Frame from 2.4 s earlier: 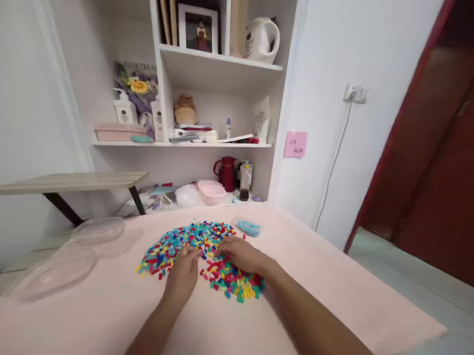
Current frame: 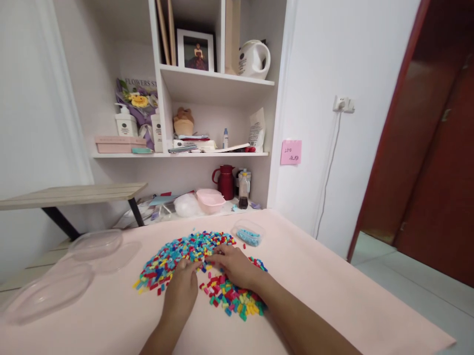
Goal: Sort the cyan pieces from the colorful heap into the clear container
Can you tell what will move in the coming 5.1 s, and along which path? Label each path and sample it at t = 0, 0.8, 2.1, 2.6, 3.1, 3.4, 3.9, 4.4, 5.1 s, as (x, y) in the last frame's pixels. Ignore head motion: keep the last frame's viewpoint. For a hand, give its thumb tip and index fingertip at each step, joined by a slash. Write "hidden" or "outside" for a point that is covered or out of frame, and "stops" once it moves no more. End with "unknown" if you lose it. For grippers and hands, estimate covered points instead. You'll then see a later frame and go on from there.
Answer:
left hand: (192, 271)/(204, 266) (193, 271)/(205, 265) (195, 276)/(207, 277) (195, 273)/(206, 273) (194, 270)/(204, 269) (192, 267)/(201, 261) (193, 272)/(207, 274) (188, 269)/(200, 267) (192, 274)/(205, 275)

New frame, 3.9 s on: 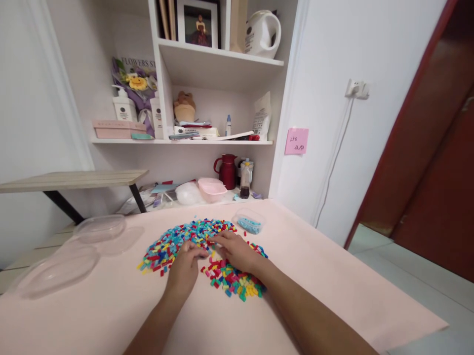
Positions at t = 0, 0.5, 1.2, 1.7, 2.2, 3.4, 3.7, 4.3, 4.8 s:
left hand: (195, 256)/(208, 258) (190, 253)/(201, 251) (193, 258)/(206, 259) (193, 258)/(206, 259) (194, 257)/(207, 257) (198, 255)/(208, 256) (199, 255)/(208, 256) (232, 281)/(244, 266) (225, 269)/(236, 257)
right hand: (220, 250)/(208, 242) (221, 252)/(212, 253) (216, 257)/(212, 254) (220, 256)/(213, 255) (215, 260)/(212, 257) (261, 212)/(259, 213) (262, 211)/(258, 210) (275, 199)/(265, 203) (282, 200)/(273, 203)

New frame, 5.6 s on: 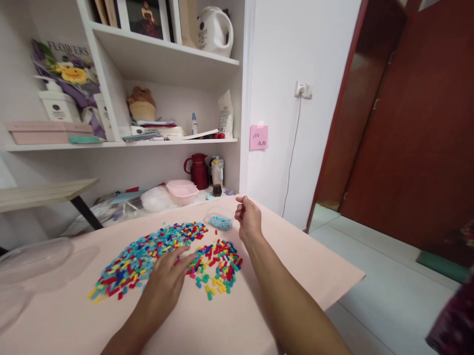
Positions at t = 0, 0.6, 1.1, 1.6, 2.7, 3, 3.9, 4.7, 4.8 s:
heap of colorful plastic pieces: (169, 256) (166, 251) (155, 251) (149, 258) (157, 253) (155, 254) (162, 255) (162, 259) (163, 258)
left hand: (183, 269)/(196, 256) (214, 279)/(230, 264) (186, 253)/(199, 246) (168, 253)/(183, 237) (159, 254)/(171, 239) (152, 250)/(164, 236) (139, 247)/(141, 244) stops
right hand: (244, 196)/(238, 200) (249, 199)/(245, 202) (249, 204)/(245, 209) (233, 216)/(233, 223) (204, 227)/(197, 229) (192, 246)/(188, 231) (195, 263)/(184, 254) (195, 272)/(184, 253) (195, 272)/(184, 253)

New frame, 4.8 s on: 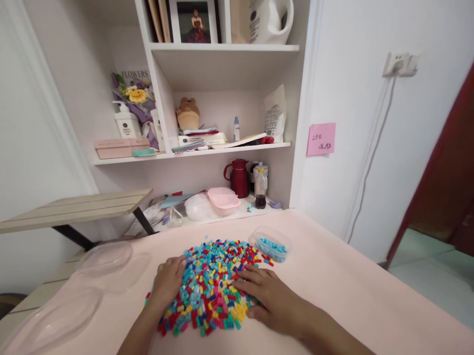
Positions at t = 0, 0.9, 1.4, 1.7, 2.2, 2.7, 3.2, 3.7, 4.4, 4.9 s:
heap of colorful plastic pieces: (209, 283) (219, 289) (215, 294) (215, 293) (213, 292) (210, 294) (207, 290) (206, 297) (212, 281) (207, 286)
left hand: (182, 262)/(187, 260) (207, 271)/(218, 259) (188, 271)/(192, 280) (199, 273)/(207, 272) (235, 299)/(245, 278) (286, 349)/(296, 338) (276, 330)/(284, 328) (280, 354)/(284, 333) (254, 314)/(264, 312) (270, 335)/(274, 331)
right hand: (247, 316)/(231, 284) (255, 287)/(244, 278) (267, 308)/(249, 279) (257, 323)/(239, 293) (262, 285)/(247, 273) (247, 259)/(238, 256) (208, 251)/(209, 249) (231, 275)/(233, 291) (287, 267)/(286, 276) (256, 289)/(250, 282)

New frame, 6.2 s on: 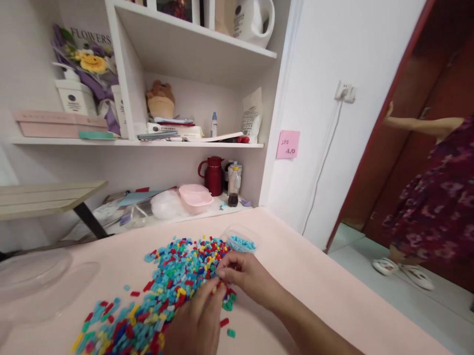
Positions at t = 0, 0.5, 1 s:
right hand: (217, 276)/(219, 279) (205, 312)/(204, 310) (213, 273)/(209, 287)

